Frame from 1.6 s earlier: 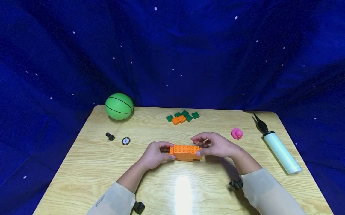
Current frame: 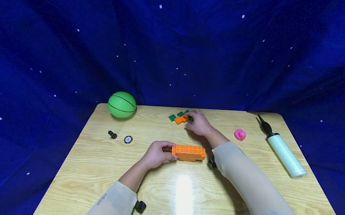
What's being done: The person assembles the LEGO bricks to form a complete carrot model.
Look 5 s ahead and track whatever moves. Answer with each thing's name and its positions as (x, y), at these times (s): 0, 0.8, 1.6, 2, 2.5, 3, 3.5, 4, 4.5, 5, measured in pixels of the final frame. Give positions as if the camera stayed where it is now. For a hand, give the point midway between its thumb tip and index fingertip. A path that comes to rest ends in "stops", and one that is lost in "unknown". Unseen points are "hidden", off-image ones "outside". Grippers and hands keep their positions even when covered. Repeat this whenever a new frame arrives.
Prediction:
small orange LEGO brick: (185, 118) (186, 125) (191, 129) (193, 130) (190, 134) (187, 140) (186, 145) (186, 147) stops
right hand: (187, 118) (188, 125) (192, 127) (193, 129) (190, 132) (187, 139) (186, 143) (186, 146) stops

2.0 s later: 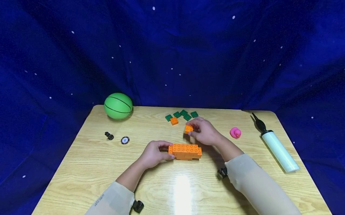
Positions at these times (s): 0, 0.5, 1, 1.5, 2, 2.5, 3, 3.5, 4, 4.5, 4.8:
small orange LEGO brick: (189, 129) (186, 133) (183, 139) (182, 144) (182, 146) stops
right hand: (189, 128) (186, 132) (183, 138) (182, 142) (182, 145) (182, 145) (182, 146) (181, 142) (181, 132) (180, 129) (179, 127)

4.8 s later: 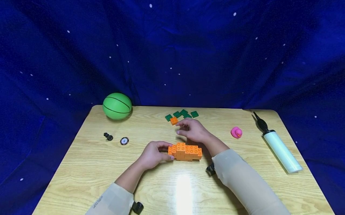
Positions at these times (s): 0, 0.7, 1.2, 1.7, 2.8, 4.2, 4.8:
small orange LEGO brick: (174, 121) (174, 121) (178, 126) (182, 129) (192, 133) (190, 148) (190, 148)
right hand: (178, 127) (176, 123) (179, 127) (184, 128) (192, 131) (190, 146) (189, 146)

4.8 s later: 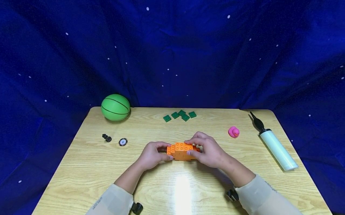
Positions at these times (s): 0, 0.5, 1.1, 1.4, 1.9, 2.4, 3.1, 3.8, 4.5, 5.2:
green square LEGO plate: (192, 115) (192, 115) (192, 115) (192, 115) (192, 115) (192, 115) (193, 114) (193, 118) (194, 121) (194, 126)
right hand: (187, 146) (187, 146) (187, 140) (189, 134) (188, 129) (190, 123) (193, 117) (193, 119) (195, 120) (194, 125)

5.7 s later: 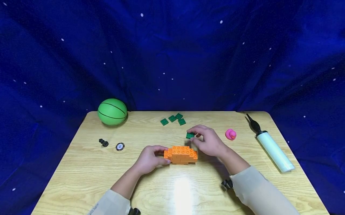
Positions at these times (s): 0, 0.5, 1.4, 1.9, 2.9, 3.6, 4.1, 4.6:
green square LEGO plate: (190, 136) (191, 142) (189, 150) stops
right hand: (191, 134) (191, 140) (190, 149) (190, 149) (189, 149) (190, 136) (188, 130) (184, 126)

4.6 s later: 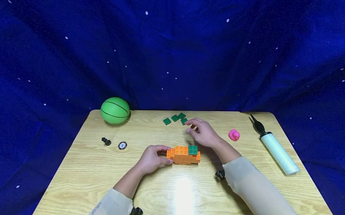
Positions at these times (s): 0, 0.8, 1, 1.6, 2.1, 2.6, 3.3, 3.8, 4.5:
green square LEGO plate: (184, 121) (185, 121) (185, 121) (185, 123) (186, 124) (186, 125) (187, 129) (186, 135) (184, 146)
right hand: (187, 126) (186, 122) (187, 122) (187, 123) (188, 125) (186, 125) (188, 128) (187, 134) (185, 145)

